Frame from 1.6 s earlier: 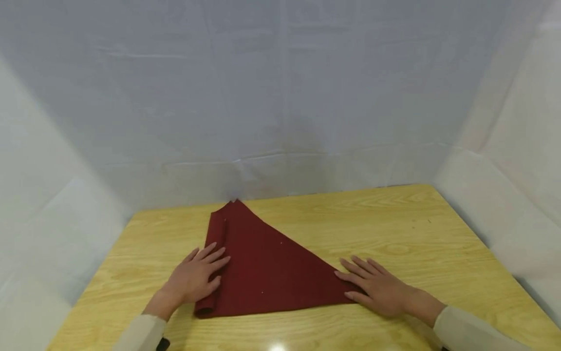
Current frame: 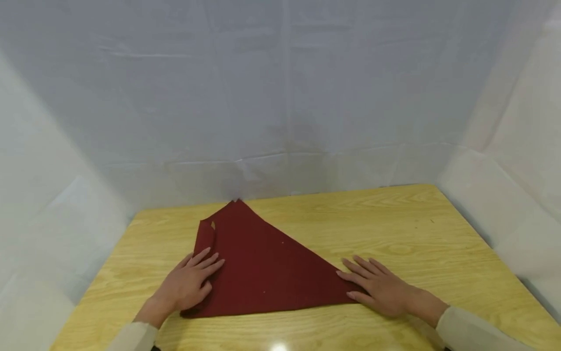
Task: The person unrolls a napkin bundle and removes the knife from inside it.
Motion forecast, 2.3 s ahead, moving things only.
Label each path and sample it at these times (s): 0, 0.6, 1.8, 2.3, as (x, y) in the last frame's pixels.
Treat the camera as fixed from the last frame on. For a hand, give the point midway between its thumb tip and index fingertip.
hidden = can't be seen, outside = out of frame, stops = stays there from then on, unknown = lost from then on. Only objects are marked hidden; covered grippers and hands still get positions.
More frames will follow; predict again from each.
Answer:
gold knife: (213, 225) (208, 227) (196, 233) (196, 232)
left hand: (214, 266) (203, 267) (184, 269) (197, 267)

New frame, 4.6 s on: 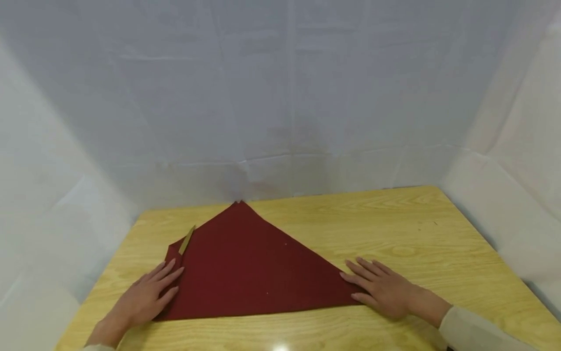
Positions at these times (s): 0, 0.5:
dark red cloth napkin: (249, 270) (264, 267)
gold knife: (186, 243) (200, 239)
left hand: (180, 275) (195, 271)
right hand: (339, 280) (357, 276)

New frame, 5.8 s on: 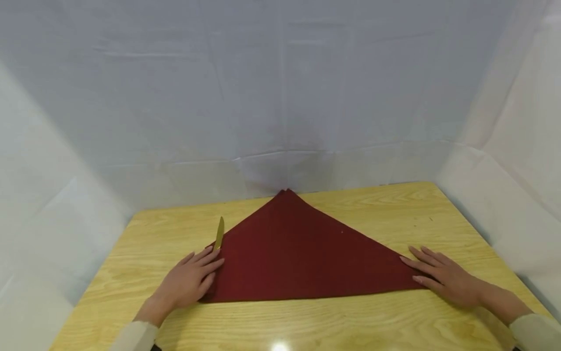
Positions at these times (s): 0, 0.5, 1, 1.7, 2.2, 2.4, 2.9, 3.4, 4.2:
gold knife: (219, 237) (219, 240) (220, 240) (220, 239) (217, 244) stops
left hand: (215, 263) (207, 265) (210, 265) (212, 270) (203, 271) (200, 271) (199, 271) (211, 273) (193, 273)

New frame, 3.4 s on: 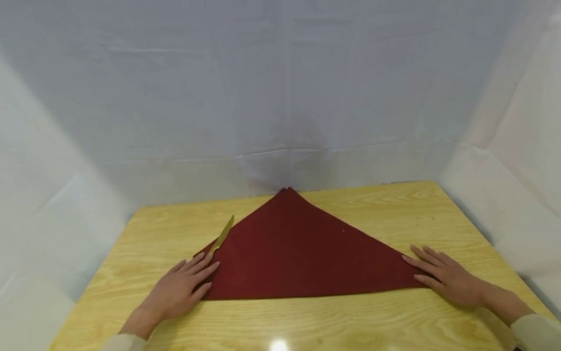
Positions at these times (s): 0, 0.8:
left hand: (211, 271) (194, 270)

